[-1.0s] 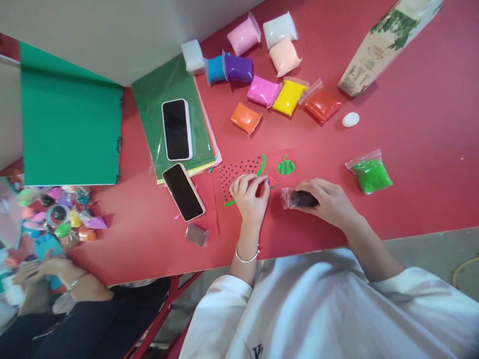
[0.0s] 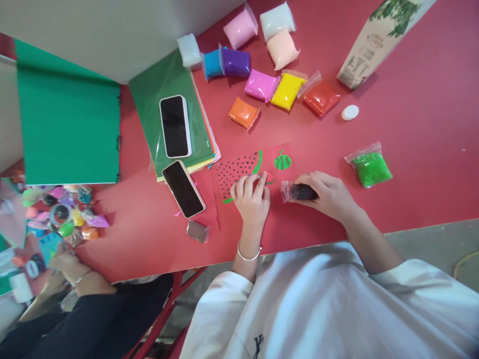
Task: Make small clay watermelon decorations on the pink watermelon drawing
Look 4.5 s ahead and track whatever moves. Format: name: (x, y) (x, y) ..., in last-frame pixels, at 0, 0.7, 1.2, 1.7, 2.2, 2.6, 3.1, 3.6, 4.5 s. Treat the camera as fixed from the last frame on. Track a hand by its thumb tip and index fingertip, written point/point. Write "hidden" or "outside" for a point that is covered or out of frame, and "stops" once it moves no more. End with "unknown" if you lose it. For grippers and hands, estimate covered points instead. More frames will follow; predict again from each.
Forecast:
bag of black clay: (301, 191) (299, 192) (298, 191) (298, 191) (300, 194) (299, 196) (297, 203) (292, 210) (294, 211)
left hand: (261, 186)/(267, 175) (259, 187)/(265, 176) (259, 187)/(265, 176) (258, 186)/(263, 178) (280, 201)/(279, 202) (279, 207)/(280, 207) (278, 215)/(280, 216) (277, 217)/(280, 218) (285, 210)/(285, 209)
right hand: (294, 196)/(296, 186) (290, 200)/(293, 186) (290, 199)/(292, 185) (290, 199)/(292, 185) (290, 202)/(294, 187) (290, 209)/(290, 184) (290, 215)/(290, 196) (292, 206)/(290, 203) (288, 207)/(289, 205)

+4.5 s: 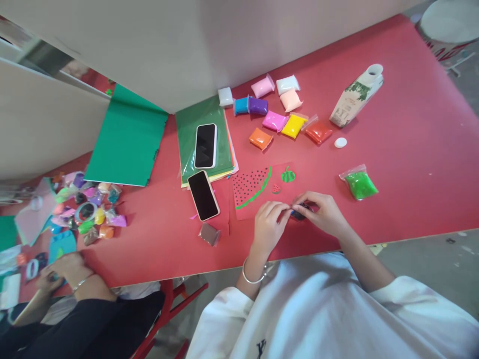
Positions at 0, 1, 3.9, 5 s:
bag of black clay: (298, 212) (302, 213) (284, 143) (292, 190)
left hand: (291, 211)/(290, 211) (293, 217)/(293, 217) (293, 156)/(293, 139) (288, 185)/(289, 185)
right hand: (294, 207)/(294, 208) (307, 212)/(303, 212) unknown

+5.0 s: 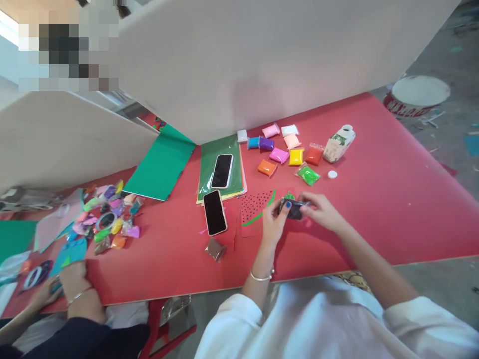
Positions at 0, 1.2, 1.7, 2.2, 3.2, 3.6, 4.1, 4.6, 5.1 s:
bag of black clay: (293, 209) (299, 225) (314, 225) (315, 200) (284, 175) stops
left hand: (288, 202)/(290, 203) (301, 223)/(306, 226) (319, 235)/(317, 239) (319, 247)/(312, 229) (289, 230)/(283, 215) stops
right hand: (298, 203)/(299, 205) (307, 229)/(303, 231) (314, 209)/(320, 220) (310, 200)/(311, 204) (300, 222)/(287, 211) stops

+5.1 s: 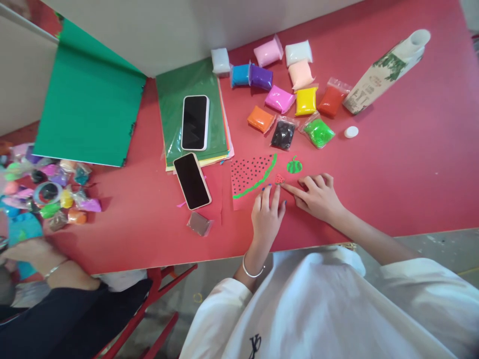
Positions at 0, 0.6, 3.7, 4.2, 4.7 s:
left hand: (281, 203)/(278, 187) (279, 203)/(280, 187) (278, 207)/(283, 192) (213, 238)/(198, 229) (213, 235)/(203, 229)

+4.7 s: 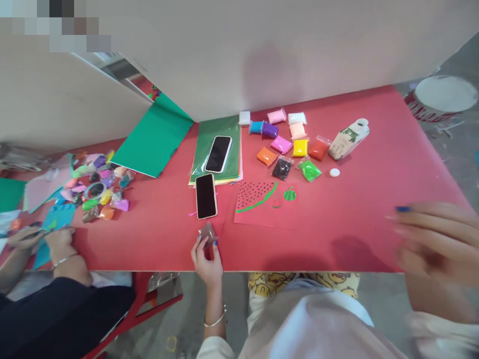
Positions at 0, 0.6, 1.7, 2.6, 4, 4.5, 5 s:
bag of green clay: (309, 171) (309, 171) (308, 170) (308, 185) (298, 214) stops
bag of brown clay: (207, 234) (223, 245) (295, 241) stops
left hand: (214, 244)/(207, 237) (232, 245)/(227, 234) (295, 242)/(289, 220) (291, 242)/(292, 225) (283, 217)/(286, 215) (290, 222)/(292, 218) (291, 223)/(290, 221)
right hand: (400, 242)/(403, 237) (314, 195)/(308, 190) (306, 179)/(310, 163) (308, 195)/(312, 177) (295, 222)/(294, 206) (297, 222)/(294, 206) (297, 225)/(292, 210)

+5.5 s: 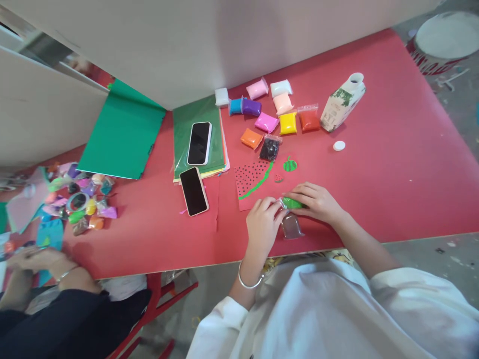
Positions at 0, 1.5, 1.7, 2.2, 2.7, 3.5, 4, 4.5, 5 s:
bag of green clay: (291, 203) (296, 196) (294, 199) (291, 204) (291, 205) (293, 201) (298, 195) (292, 200) (291, 203)
left hand: (285, 211)/(284, 205) (260, 229)/(263, 213) (269, 218)/(274, 207) (282, 213)/(282, 208) (283, 212)/(284, 212) (271, 210)/(273, 207) (273, 224)/(274, 212) (271, 215)/(276, 206) (283, 208)/(282, 208)
right hand: (291, 210)/(284, 197) (294, 205)/(291, 188) (292, 208)/(287, 192) (290, 212)/(285, 197) (291, 213)/(287, 199) (292, 209)/(289, 194) (295, 203)/(295, 187) (291, 208)/(289, 193) (290, 212)/(285, 197)

